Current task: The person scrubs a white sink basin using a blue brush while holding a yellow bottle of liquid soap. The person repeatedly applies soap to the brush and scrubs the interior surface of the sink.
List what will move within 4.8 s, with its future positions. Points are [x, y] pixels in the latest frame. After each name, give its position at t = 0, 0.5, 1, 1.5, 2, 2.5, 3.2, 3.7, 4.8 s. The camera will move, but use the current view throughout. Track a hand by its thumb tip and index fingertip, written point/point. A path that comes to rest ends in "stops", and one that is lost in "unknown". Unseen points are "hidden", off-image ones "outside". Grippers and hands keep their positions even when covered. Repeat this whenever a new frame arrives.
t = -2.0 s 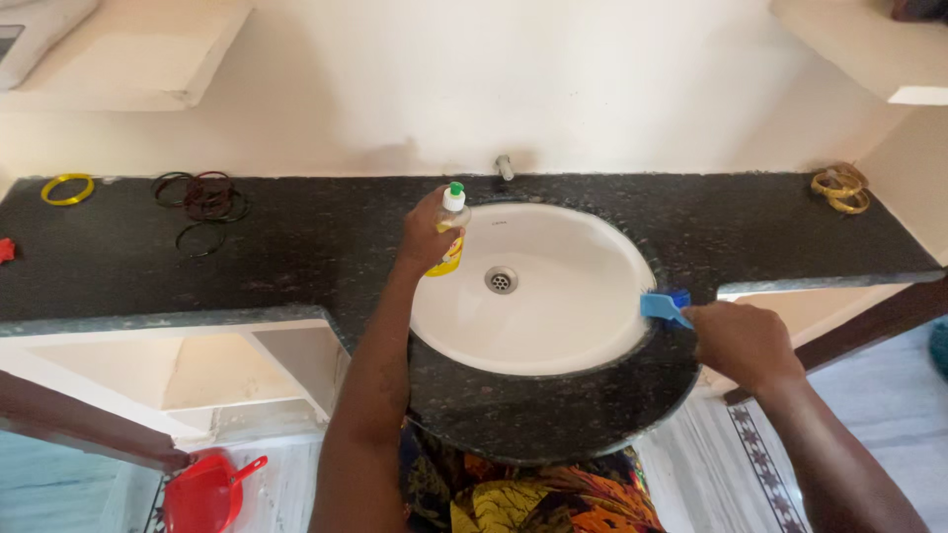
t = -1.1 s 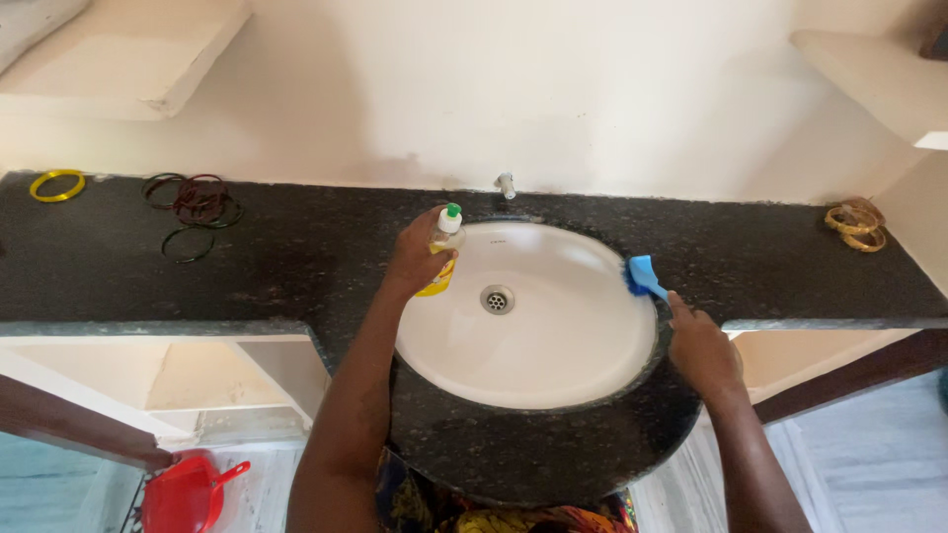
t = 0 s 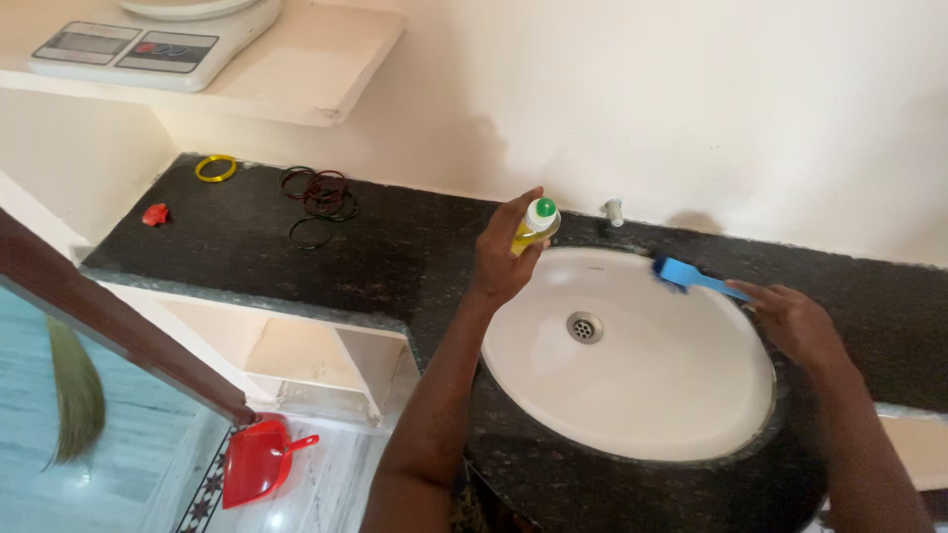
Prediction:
yellow liquid soap bottle: [535, 230] [518, 218] [512, 220] [554, 265] [551, 276] [550, 252] [548, 242] [539, 242] [547, 264]
blue scrub brush: [704, 281] [624, 257] [543, 302] [649, 417] [695, 425] [628, 369] [672, 325] [588, 368] [725, 346]
left hand: [544, 242]/[535, 192] [529, 227]/[513, 179] [524, 216]/[492, 178] [570, 271]/[568, 215] [565, 283]/[568, 237] [559, 255]/[546, 209] [562, 246]/[549, 192] [550, 244]/[539, 194] [562, 267]/[562, 216]
right hand: [752, 313]/[733, 284] [667, 278]/[649, 258] [579, 329]/[563, 303] [699, 425]/[665, 405] [755, 433]/[719, 412] [678, 388]/[653, 369] [701, 338]/[687, 317] [637, 379]/[613, 361] [754, 376]/[735, 358]

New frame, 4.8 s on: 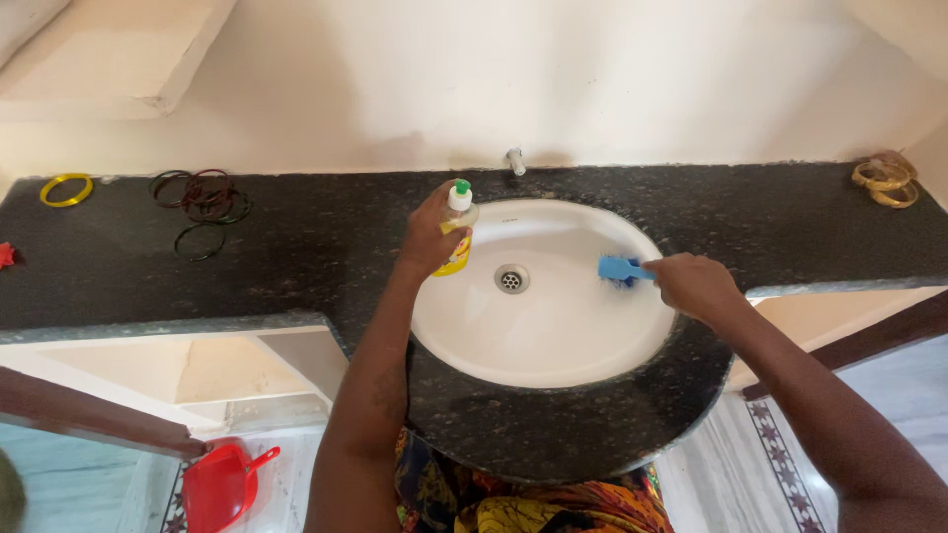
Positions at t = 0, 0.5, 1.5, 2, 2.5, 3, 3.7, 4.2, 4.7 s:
yellow liquid soap bottle: [455, 231] [460, 232] [466, 243] [451, 231] [459, 243] [466, 247] stops
blue scrub brush: [635, 271] [614, 335] [510, 351] [466, 322] [496, 290] [478, 310] [482, 304] [484, 337] [512, 310]
left hand: [470, 231]/[459, 179] [474, 236]/[466, 183] [479, 251]/[467, 197] [464, 235]/[438, 187] [472, 249]/[451, 198] [477, 255]/[465, 203] [479, 256]/[467, 203] [485, 257]/[474, 203] [486, 256]/[474, 202]
right hand: [663, 293]/[645, 280] [659, 324]/[635, 312] [562, 354]/[544, 342] [508, 334]/[485, 323] [519, 304]/[502, 291] [510, 317]/[495, 306] [516, 306]/[503, 300] [517, 330]/[505, 327] [541, 313]/[519, 302]

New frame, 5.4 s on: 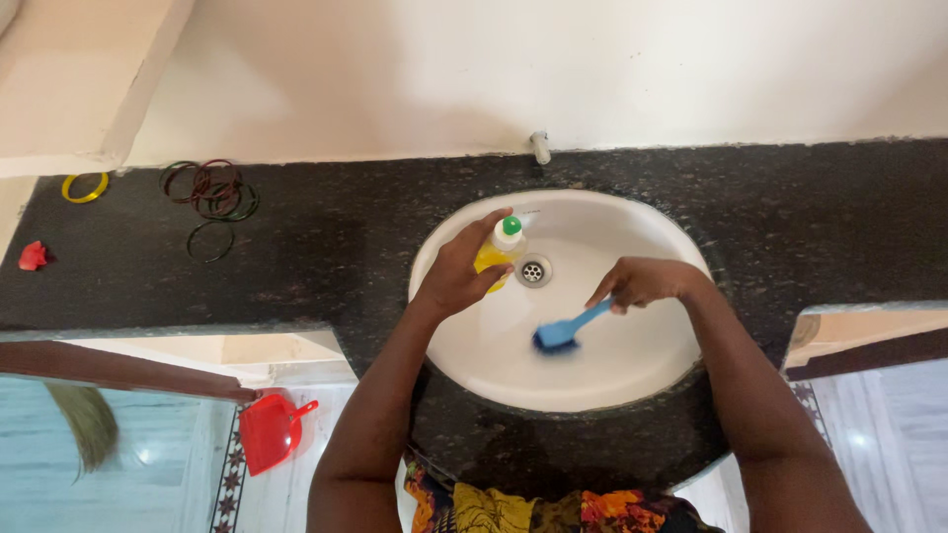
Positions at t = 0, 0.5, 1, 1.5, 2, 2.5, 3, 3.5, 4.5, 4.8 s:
yellow liquid soap bottle: [499, 253] [492, 253] [484, 248] [481, 247] [473, 244] [466, 244] [463, 239] [458, 240] [480, 244] [480, 241]
blue scrub brush: [579, 321] [636, 271] [599, 334] [511, 328] [542, 272] [500, 294] [522, 270] [500, 301] [548, 352] [546, 333]
left hand: [514, 271]/[508, 209] [509, 267]/[498, 206] [502, 257]/[484, 197] [500, 258]/[480, 197] [490, 252]/[466, 193] [481, 250]/[457, 194] [482, 249]/[456, 196] [474, 245]/[444, 190] [497, 256]/[481, 194] [496, 257]/[482, 194]
right hand: [624, 309]/[600, 304] [663, 285]/[642, 269] [643, 318]/[618, 311] [556, 328]/[533, 316] [565, 293]/[550, 272] [530, 312]/[510, 288] [547, 290]/[529, 268] [523, 315]/[514, 302] [598, 348]/[581, 338] [577, 339]/[563, 324]

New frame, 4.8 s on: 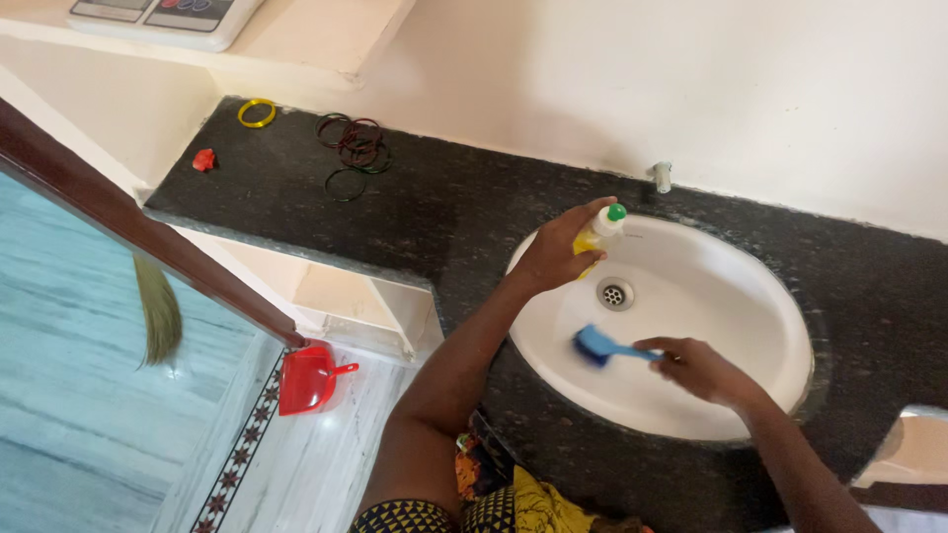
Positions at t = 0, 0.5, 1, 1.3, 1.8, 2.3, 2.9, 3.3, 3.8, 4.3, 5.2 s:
yellow liquid soap bottle: [595, 240] [594, 236] [593, 238] [560, 225] [566, 226] [579, 235] [608, 254] [614, 256] [617, 252] [617, 250] [566, 218]
blue scrub brush: [621, 349] [605, 297] [590, 332] [633, 319] [566, 308] [575, 317] [640, 357] [657, 377] [723, 381] [775, 368] [590, 374]
left hand: [605, 259]/[612, 196] [602, 257]/[605, 194] [603, 252]/[604, 192] [573, 231]/[560, 176] [578, 231]/[567, 175] [594, 242]/[592, 187] [610, 276]/[627, 224] [613, 276]/[634, 226] [615, 279]/[635, 222] [614, 277]/[635, 219] [579, 227]/[565, 176]
right hand: [654, 361]/[640, 345] [633, 325]/[614, 309] [633, 336]/[613, 315] [654, 335]/[635, 314] [611, 325]/[594, 304] [613, 339]/[596, 318] [684, 374]/[664, 353] [707, 395]/[682, 372] [762, 390]/[736, 369] [804, 398]/[775, 377] [640, 396]/[618, 377]

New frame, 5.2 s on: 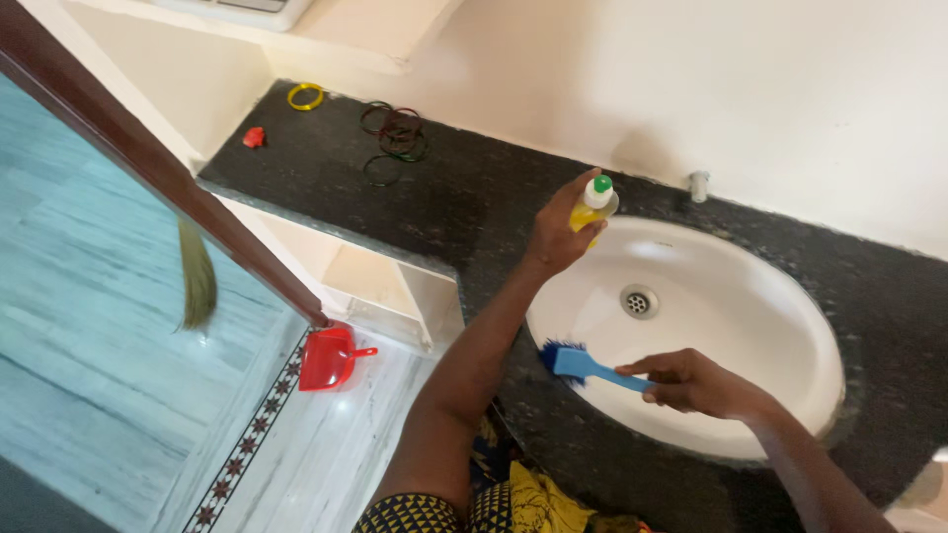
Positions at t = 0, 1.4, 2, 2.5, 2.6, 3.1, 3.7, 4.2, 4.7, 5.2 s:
yellow liquid soap bottle: [592, 212] [575, 242] [591, 248] [596, 257] [595, 254] [578, 238] [597, 251] [596, 242] [543, 196] [555, 200]
blue scrub brush: [601, 372] [731, 261] [753, 269] [840, 322] [807, 294] [608, 230] [831, 358] [719, 457] [554, 312] [686, 260]
left hand: [605, 222]/[596, 168] [590, 252]/[590, 191] [598, 275]/[611, 211] [608, 274]/[619, 215] [608, 273]/[619, 212] [586, 261]/[595, 198] [599, 271]/[621, 214] [603, 254]/[615, 199] [553, 200]/[538, 156] [565, 207]/[545, 155]
right hand: [650, 397]/[629, 377] [755, 280]/[746, 259] [788, 299]/[773, 273] [885, 346]/[872, 321] [838, 327]/[831, 297] [647, 247]/[616, 230] [866, 399]/[849, 362] [760, 492]/[737, 458] [588, 329]/[566, 307] [703, 286]/[699, 260]

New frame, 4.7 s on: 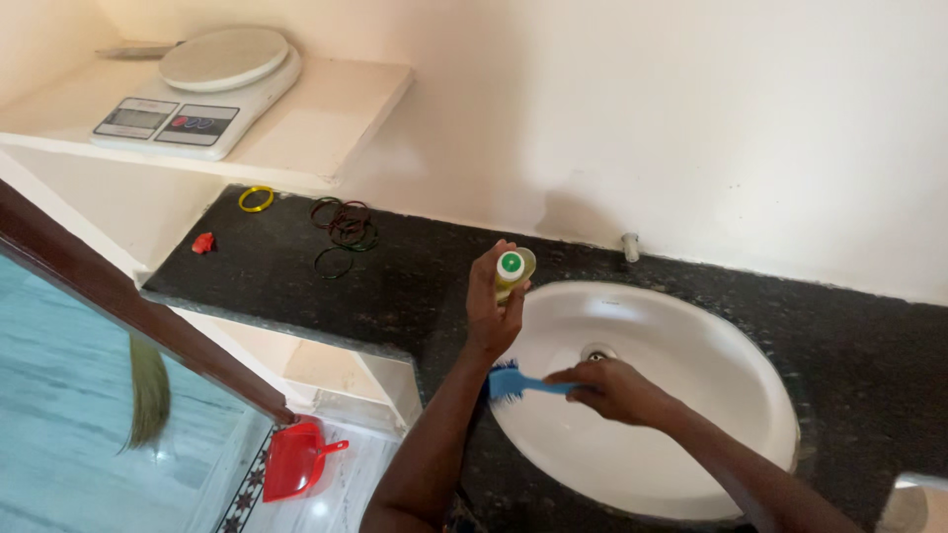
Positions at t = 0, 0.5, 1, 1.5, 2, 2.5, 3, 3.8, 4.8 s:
yellow liquid soap bottle: [511, 277] [522, 280] [539, 297] [540, 301] [541, 301] [541, 297] [518, 280] [513, 276] [539, 288]
blue scrub brush: [535, 385] [661, 324] [561, 344] [550, 351] [555, 390] [549, 379] [537, 346] [650, 319] [653, 305]
left hand: [521, 279]/[502, 243] [532, 285]/[509, 242] [551, 303]/[534, 254] [557, 311]/[550, 268] [553, 312]/[546, 267] [557, 308]/[547, 262] [534, 286]/[515, 246] [529, 282]/[509, 244] [553, 301]/[541, 257]
right hand: [568, 401]/[545, 380] [681, 349]/[673, 323] [596, 355]/[579, 348] [582, 370]/[561, 347] [589, 387]/[570, 377] [580, 390]/[564, 376] [556, 379]/[545, 356] [686, 341]/[667, 325] [674, 332]/[665, 310]

